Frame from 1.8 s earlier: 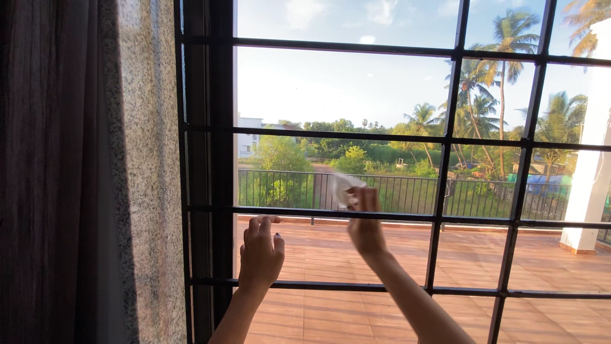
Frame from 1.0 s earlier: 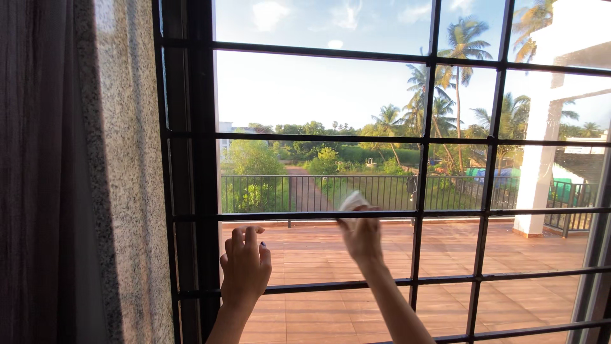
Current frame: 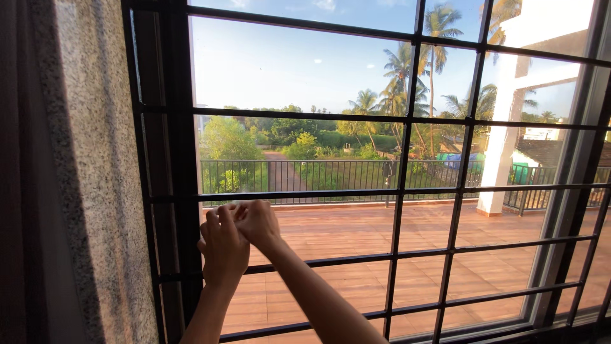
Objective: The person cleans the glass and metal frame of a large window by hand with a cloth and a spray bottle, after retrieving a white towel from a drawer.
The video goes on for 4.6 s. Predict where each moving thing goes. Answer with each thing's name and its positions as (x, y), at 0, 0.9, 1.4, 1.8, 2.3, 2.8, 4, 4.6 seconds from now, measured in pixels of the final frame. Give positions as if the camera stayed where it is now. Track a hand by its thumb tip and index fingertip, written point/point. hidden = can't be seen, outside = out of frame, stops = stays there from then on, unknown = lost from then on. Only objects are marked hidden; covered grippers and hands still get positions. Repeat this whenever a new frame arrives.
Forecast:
small white wiping cloth: (239, 210) (243, 225) (324, 128) (290, 119) (272, 71) (329, 33) (284, 108) (356, 30)
left hand: (237, 224)/(230, 208) (224, 230)/(220, 209) (253, 192)/(258, 186) (248, 110)/(247, 95) (232, 117)/(232, 89) (237, 112)/(238, 81) (244, 105)/(245, 106) (239, 17)/outside
right hand: (236, 220)/(239, 218) (258, 230)/(251, 224) (331, 125)/(331, 121) (300, 140)/(296, 133) (243, 112)/(250, 81) (293, 79)/(312, 37) (328, 86)/(302, 86) (364, 29)/(369, 28)

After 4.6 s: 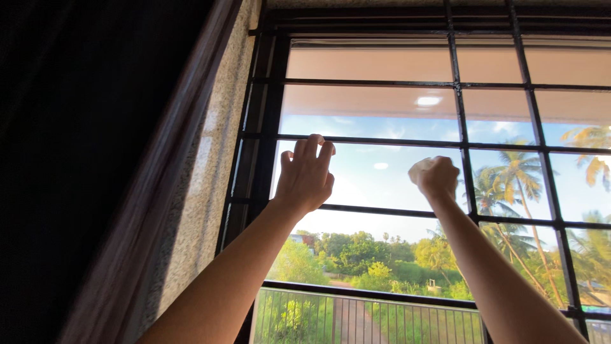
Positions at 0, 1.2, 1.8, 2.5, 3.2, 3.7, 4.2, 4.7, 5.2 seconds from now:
small white wiping cloth: (421, 170) (386, 103) (294, 108) (317, 90) (431, 111) (346, 116) (434, 87) (301, 97) (401, 106)
left hand: (325, 174)/(327, 152) (327, 126)/(321, 136) (328, 127)/(320, 132) (325, 125)/(318, 130) (330, 127)/(324, 134) (328, 125)/(322, 133) (331, 119)/(326, 127) (328, 118)/(322, 123) (326, 121)/(322, 126)
right hand: (428, 170)/(433, 168) (346, 119)/(375, 96) (298, 134)/(294, 114) (293, 105)/(310, 92) (389, 111)/(426, 107) (342, 156)/(348, 127) (391, 92)/(429, 81) (304, 130)/(303, 109) (370, 126)/(395, 103)

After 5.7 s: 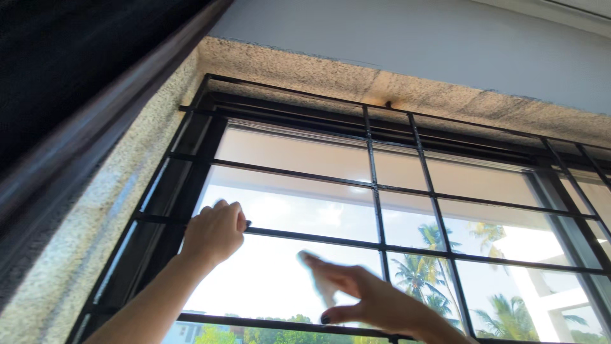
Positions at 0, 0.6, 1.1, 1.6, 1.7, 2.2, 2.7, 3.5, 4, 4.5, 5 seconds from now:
small white wiping cloth: (320, 279) (509, 205) (466, 177) (439, 175) (433, 175) (452, 174) (413, 188) (478, 217) (517, 235) (490, 222) (388, 225)
left hand: (239, 223)/(237, 224) (400, 203)/(396, 178) (405, 194)/(400, 178) (400, 193)/(399, 178) (402, 192)/(401, 179) (403, 190)/(401, 181) (396, 188)/(397, 177) (397, 191)/(399, 180) (394, 188)/(393, 178) (393, 186)/(393, 177) (393, 192)/(396, 182)
right hand: (327, 305)/(315, 256) (475, 217)/(489, 196) (424, 185)/(429, 172) (396, 214)/(388, 184) (425, 204)/(425, 175) (419, 180)/(422, 170) (421, 223)/(410, 196) (384, 228)/(373, 218) (509, 232)/(513, 232) (492, 218)/(489, 212) (393, 224)/(387, 214)

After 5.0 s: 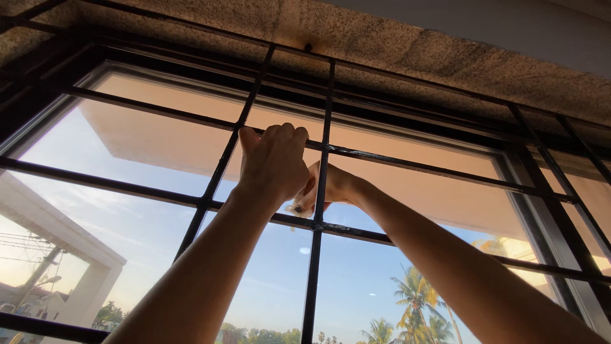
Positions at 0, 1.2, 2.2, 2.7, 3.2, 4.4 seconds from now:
small white wiping cloth: (298, 209) (439, 191) (462, 238) (477, 244) (486, 230) (496, 297)
left hand: (287, 160)/(296, 147) (456, 186)/(434, 178) (448, 202)/(433, 200) (439, 205)/(411, 185) (507, 223)/(467, 198) (419, 244)/(400, 257)
right hand: (302, 208)/(301, 196) (453, 206)/(443, 184) (518, 185)/(474, 189) (503, 225)/(469, 205) (517, 197)/(497, 179) (416, 285)/(458, 263)

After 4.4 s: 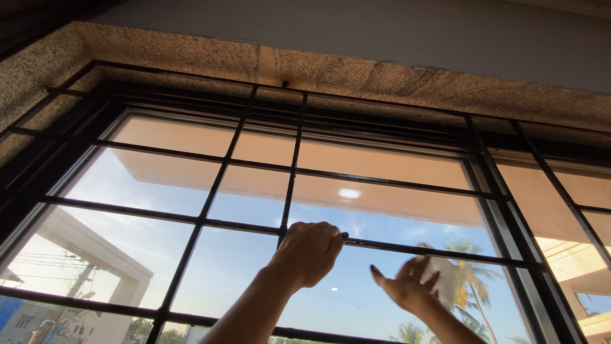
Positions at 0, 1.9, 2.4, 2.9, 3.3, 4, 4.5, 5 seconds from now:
small white wiping cloth: (439, 279) (334, 280) (355, 324) (432, 332) (267, 261) (429, 319) outside outside
left hand: (341, 236)/(334, 246) (345, 252)/(340, 238) (342, 246)/(338, 240) (350, 250)/(342, 246) (351, 251)/(345, 246) (348, 251)/(342, 246) (351, 256)/(345, 245) (353, 254)/(349, 243)
right hand: (374, 272)/(412, 253) (272, 314)/(289, 279) outside outside/(407, 318) outside/(263, 307) outside/(414, 338) outside outside

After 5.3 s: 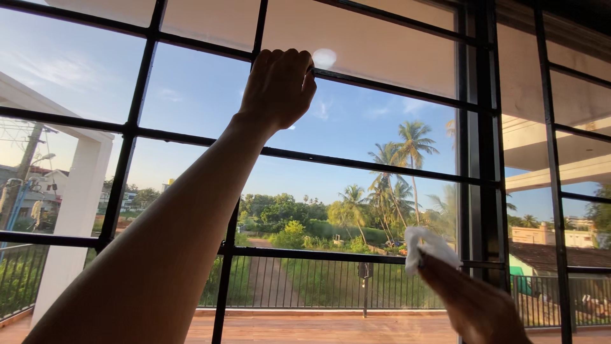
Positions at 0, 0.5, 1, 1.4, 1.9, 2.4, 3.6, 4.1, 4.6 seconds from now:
small white wiping cloth: (428, 248) (405, 228) (454, 211) (305, 225) (405, 251) (437, 268) (327, 240) (404, 295) (318, 257)
left hand: (311, 80)/(304, 74) (323, 85)/(306, 77) (335, 86)/(313, 77) (339, 92)/(316, 83) (361, 89)/(339, 80) (329, 141)/(333, 103) (107, 219)/(100, 200) (93, 212)/(84, 201) (90, 220)/(83, 204)
right hand: (434, 292)/(425, 269) (372, 264)/(382, 224) (409, 209)/(439, 192) (306, 278)/(310, 229) (370, 236)/(403, 230) (394, 254)/(425, 249) (312, 251)/(333, 229) (384, 294)/(401, 286) (283, 273)/(323, 248)

